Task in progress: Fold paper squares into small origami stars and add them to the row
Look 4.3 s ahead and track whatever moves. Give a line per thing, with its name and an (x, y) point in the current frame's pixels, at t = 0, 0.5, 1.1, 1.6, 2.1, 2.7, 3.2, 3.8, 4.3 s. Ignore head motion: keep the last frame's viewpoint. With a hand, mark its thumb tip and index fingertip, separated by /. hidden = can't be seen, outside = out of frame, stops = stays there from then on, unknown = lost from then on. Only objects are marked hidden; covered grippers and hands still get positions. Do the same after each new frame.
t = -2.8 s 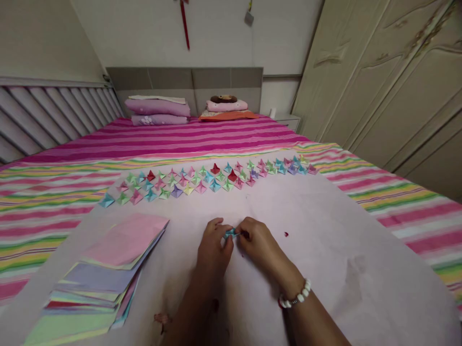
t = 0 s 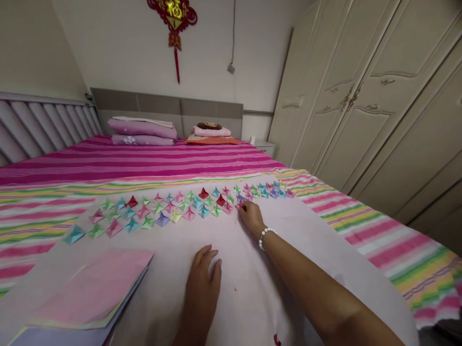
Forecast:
light blue origami star: hidden (250, 204) (243, 204) (239, 206) stops
right hand: (242, 207)/(239, 210) (259, 203)/(257, 205) (250, 208)/(245, 211) (245, 205)/(244, 203) (259, 205)/(256, 206) (260, 208)/(256, 207) (253, 205)/(250, 206) (249, 215)/(246, 211) (226, 322)/(220, 280)

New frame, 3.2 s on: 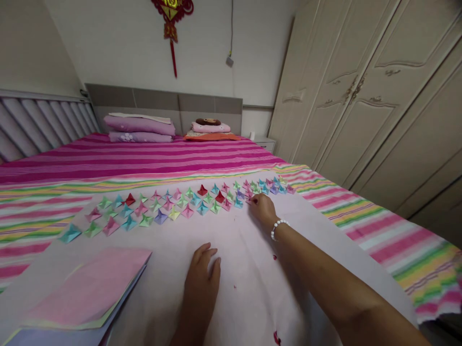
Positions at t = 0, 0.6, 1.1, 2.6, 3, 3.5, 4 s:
left hand: (215, 258)/(217, 251) (215, 258)/(217, 250) (214, 257)/(218, 249) outside outside outside outside
right hand: (252, 201)/(250, 203) (248, 212)/(245, 207) (225, 319)/(218, 277) (225, 316)/(220, 284) stops

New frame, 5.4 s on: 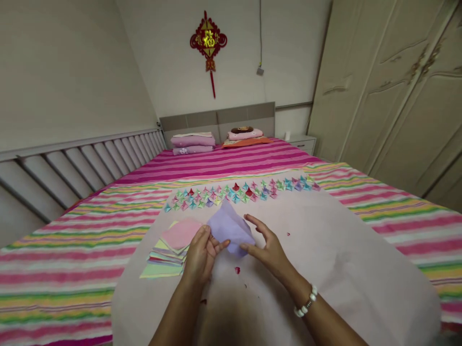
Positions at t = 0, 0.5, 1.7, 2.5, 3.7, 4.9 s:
lavender paper square: (230, 229) (240, 219) (248, 272) (243, 274) (260, 287) (264, 298)
left hand: (211, 226)/(211, 230) (230, 231)/(230, 226) (249, 274)/(250, 268) (254, 286)/(250, 271) (254, 287)/(246, 267) (254, 284)/(252, 297)
right hand: (241, 242)/(246, 216) (257, 229)/(249, 227) (274, 279)/(268, 258) (266, 289)/(265, 290) (265, 282)/(264, 279) (265, 266)/(268, 272)

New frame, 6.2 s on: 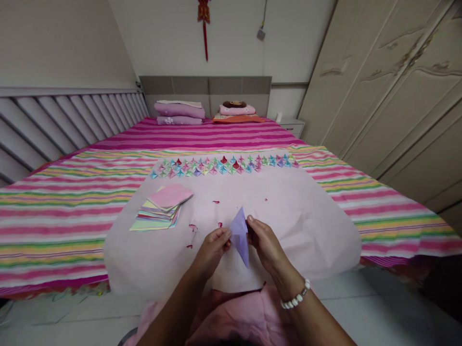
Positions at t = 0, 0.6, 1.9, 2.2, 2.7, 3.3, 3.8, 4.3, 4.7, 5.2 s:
lavender paper square: (240, 235) (241, 235) (237, 236) (237, 225) (238, 221) (234, 226) stops
left hand: (233, 231)/(231, 237) (234, 231)/(232, 239) (232, 235)/(237, 226) (230, 223)/(234, 224) (238, 232)/(237, 229) (233, 225)/(233, 233) (234, 230)/(229, 212) (234, 235)/(240, 230) (236, 230)/(238, 226) (238, 232)/(228, 208)
right hand: (246, 216)/(247, 233) (242, 225)/(242, 228) (244, 230)/(240, 226) (246, 223)/(241, 224) (242, 229)/(245, 234) (235, 239)/(239, 244) (237, 234)/(239, 240) (239, 234)/(241, 240) (238, 237)/(238, 239) (238, 231)/(240, 238)

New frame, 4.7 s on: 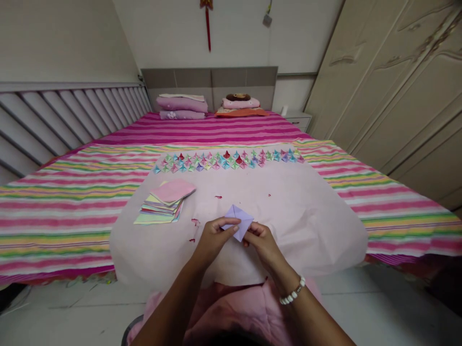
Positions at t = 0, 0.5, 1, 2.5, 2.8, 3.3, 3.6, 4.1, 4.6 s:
lavender paper square: (238, 221) (239, 223) (243, 226) (242, 226) (241, 230) (239, 225) (239, 228) (242, 232) (239, 234)
left hand: (238, 225)/(241, 221) (241, 228)/(230, 203) (243, 226)/(241, 229) (236, 224)/(236, 230) (247, 240)/(243, 243) (236, 224)/(238, 222) (240, 228)/(241, 232) (235, 227)/(240, 230) (244, 231)/(241, 227)
right hand: (240, 232)/(240, 234) (240, 226)/(243, 233) (242, 225)/(241, 228) (248, 235)/(243, 213) (246, 230)/(247, 227) (246, 226)/(248, 227) (245, 227)/(248, 226) (251, 228)/(247, 225) (242, 227)/(244, 231)

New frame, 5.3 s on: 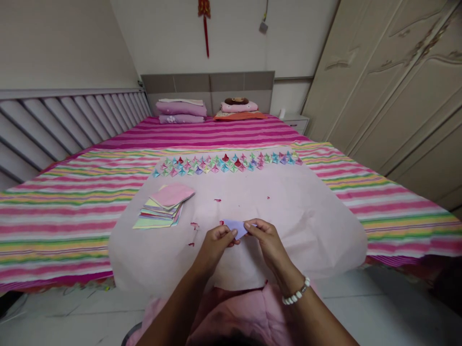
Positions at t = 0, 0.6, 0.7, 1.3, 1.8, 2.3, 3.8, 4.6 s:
lavender paper square: (236, 229) (239, 222) (238, 219) (229, 186) (231, 187) (231, 189) (227, 188) (228, 186)
left hand: (238, 229)/(237, 238) (234, 223)/(232, 232) (230, 216)/(229, 225) (226, 184)/(227, 191) (228, 182)/(229, 190) (227, 185)/(227, 192) (227, 189)/(230, 190) (226, 189)/(229, 186)
right hand: (245, 223)/(242, 227) (242, 218)/(243, 223) (240, 214)/(242, 221) (230, 178)/(231, 186) (233, 179)/(232, 185) (232, 185)/(230, 186) (231, 189)/(225, 186) (231, 187)/(228, 184)

